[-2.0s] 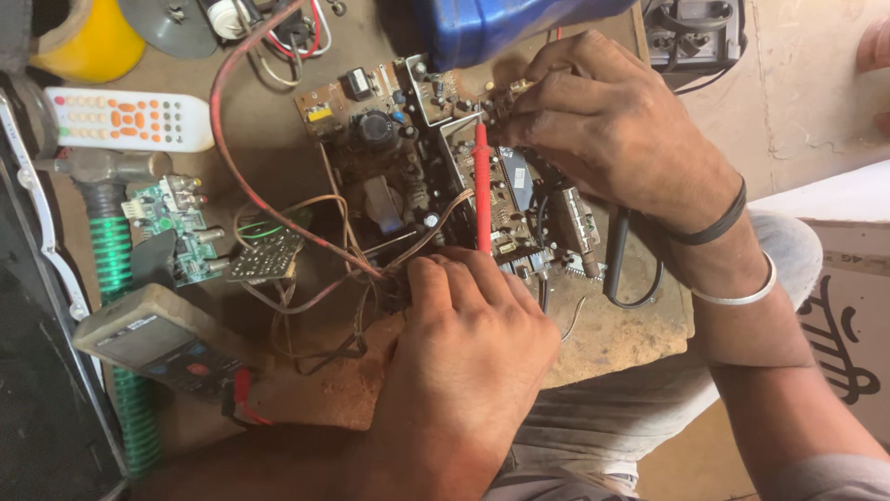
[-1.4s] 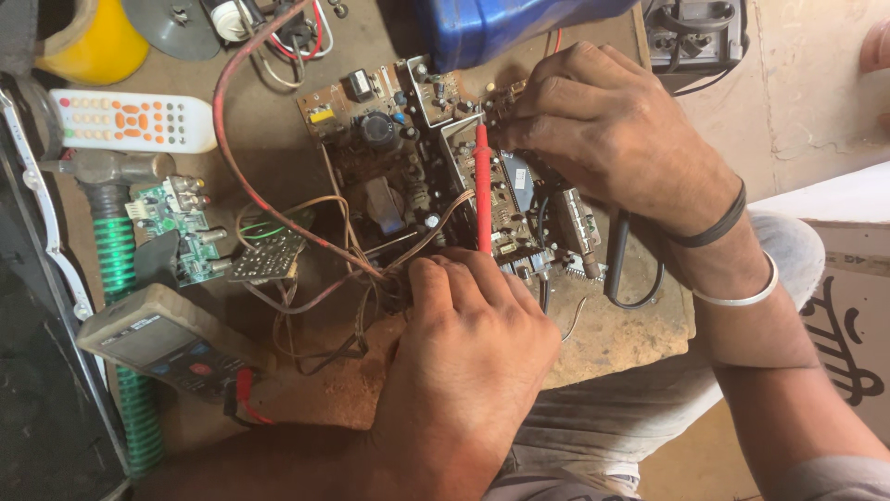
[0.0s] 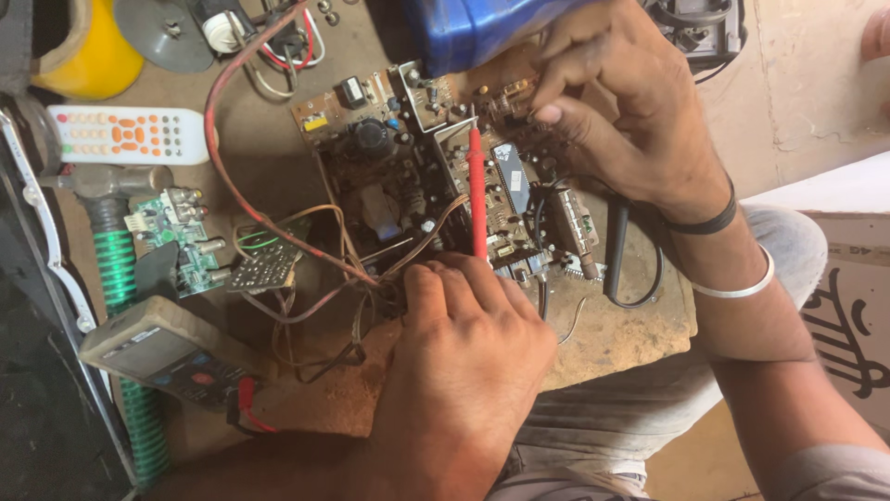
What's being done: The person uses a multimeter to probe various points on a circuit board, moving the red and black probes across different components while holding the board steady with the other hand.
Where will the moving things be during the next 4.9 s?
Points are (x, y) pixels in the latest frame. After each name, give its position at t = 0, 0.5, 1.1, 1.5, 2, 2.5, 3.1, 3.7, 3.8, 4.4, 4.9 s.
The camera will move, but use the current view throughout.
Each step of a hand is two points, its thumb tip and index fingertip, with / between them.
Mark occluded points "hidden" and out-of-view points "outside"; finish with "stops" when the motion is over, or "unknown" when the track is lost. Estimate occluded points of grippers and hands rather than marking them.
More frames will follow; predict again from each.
right hand: (535, 107)/(552, 98) (543, 86)/(546, 74) (551, 84)/(553, 78) (555, 67)/(554, 68) (518, 128)/(520, 120) (509, 146)/(511, 132) (515, 142)/(513, 126) (514, 141)/(518, 132) (516, 142)/(517, 135) stops

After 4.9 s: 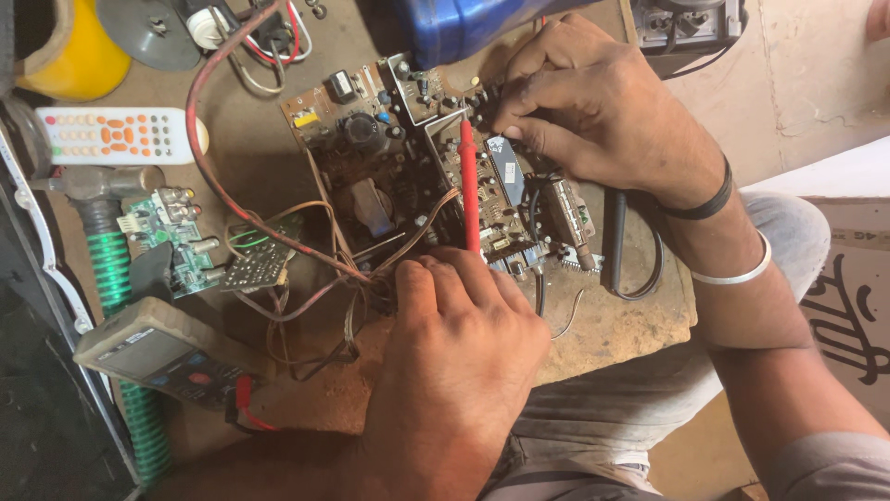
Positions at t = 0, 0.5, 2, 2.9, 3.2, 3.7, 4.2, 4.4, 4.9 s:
small orange electronic component: hidden (610, 5) hidden hidden (536, 102) (525, 124) hidden hidden hidden
right hand: (508, 139)/(507, 126) (625, 15)/outside (521, 151)/(499, 138) (508, 143)/(501, 132) (550, 101)/(553, 87) (538, 136)/(535, 119) (509, 147)/(503, 132) (512, 130)/(509, 121) (530, 105)/(532, 90)

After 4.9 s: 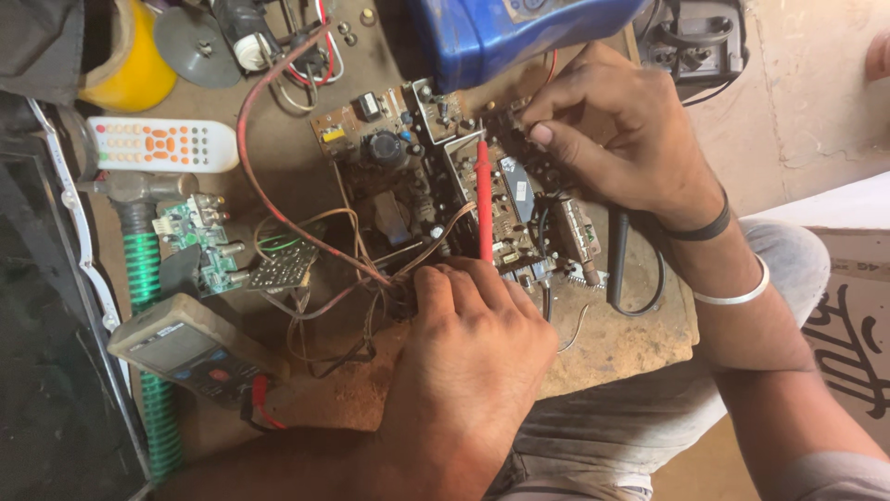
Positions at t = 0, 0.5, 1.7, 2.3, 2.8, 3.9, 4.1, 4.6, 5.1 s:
right hand: (540, 132)/(541, 119) (560, 124)/(565, 108) (520, 163)/(505, 142) (523, 155)/(508, 153) (521, 155)/(506, 149) (514, 163)/(510, 156) (517, 159)/(511, 153) (558, 121)/(548, 129) (566, 105)/(562, 118)

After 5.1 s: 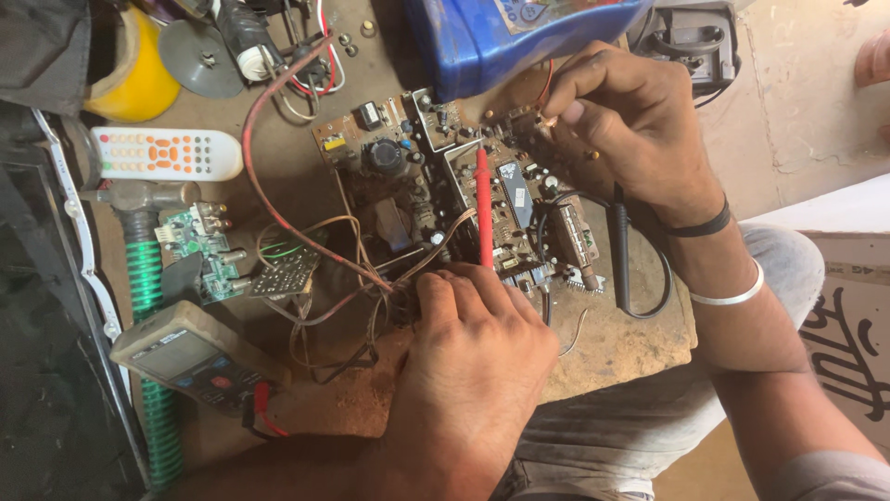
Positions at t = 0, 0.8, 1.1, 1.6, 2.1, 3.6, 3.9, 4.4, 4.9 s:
right hand: (565, 109)/(560, 122) (550, 121)/(546, 105) (545, 112)/(540, 95) (515, 166)/(513, 148) (508, 156)/(510, 149) stops

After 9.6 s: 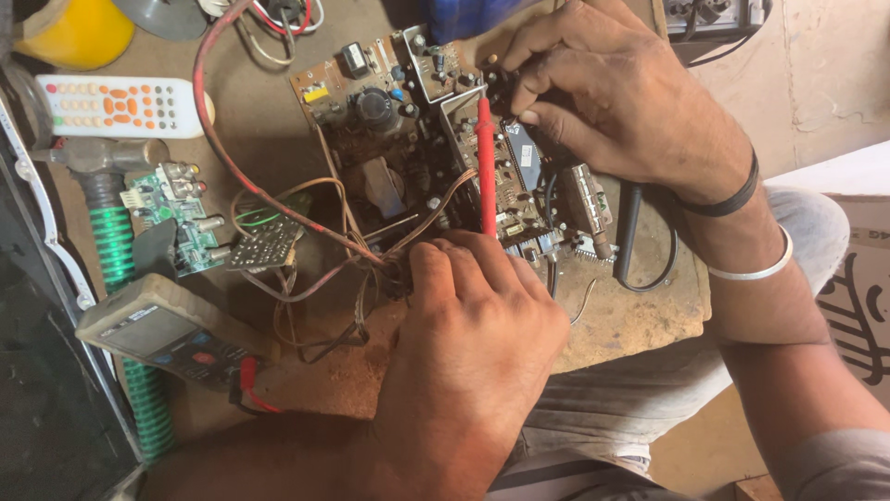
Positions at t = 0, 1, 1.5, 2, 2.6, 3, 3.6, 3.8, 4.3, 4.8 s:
right hand: (517, 121)/(532, 114) (522, 116)/(537, 110) (530, 111)/(539, 108) (528, 111)/(538, 107) (544, 96)/(552, 82) (544, 101)/(560, 93) (560, 85)/(568, 82) (571, 86)/(578, 87) (553, 86)/(563, 82) (547, 102)/(552, 80)

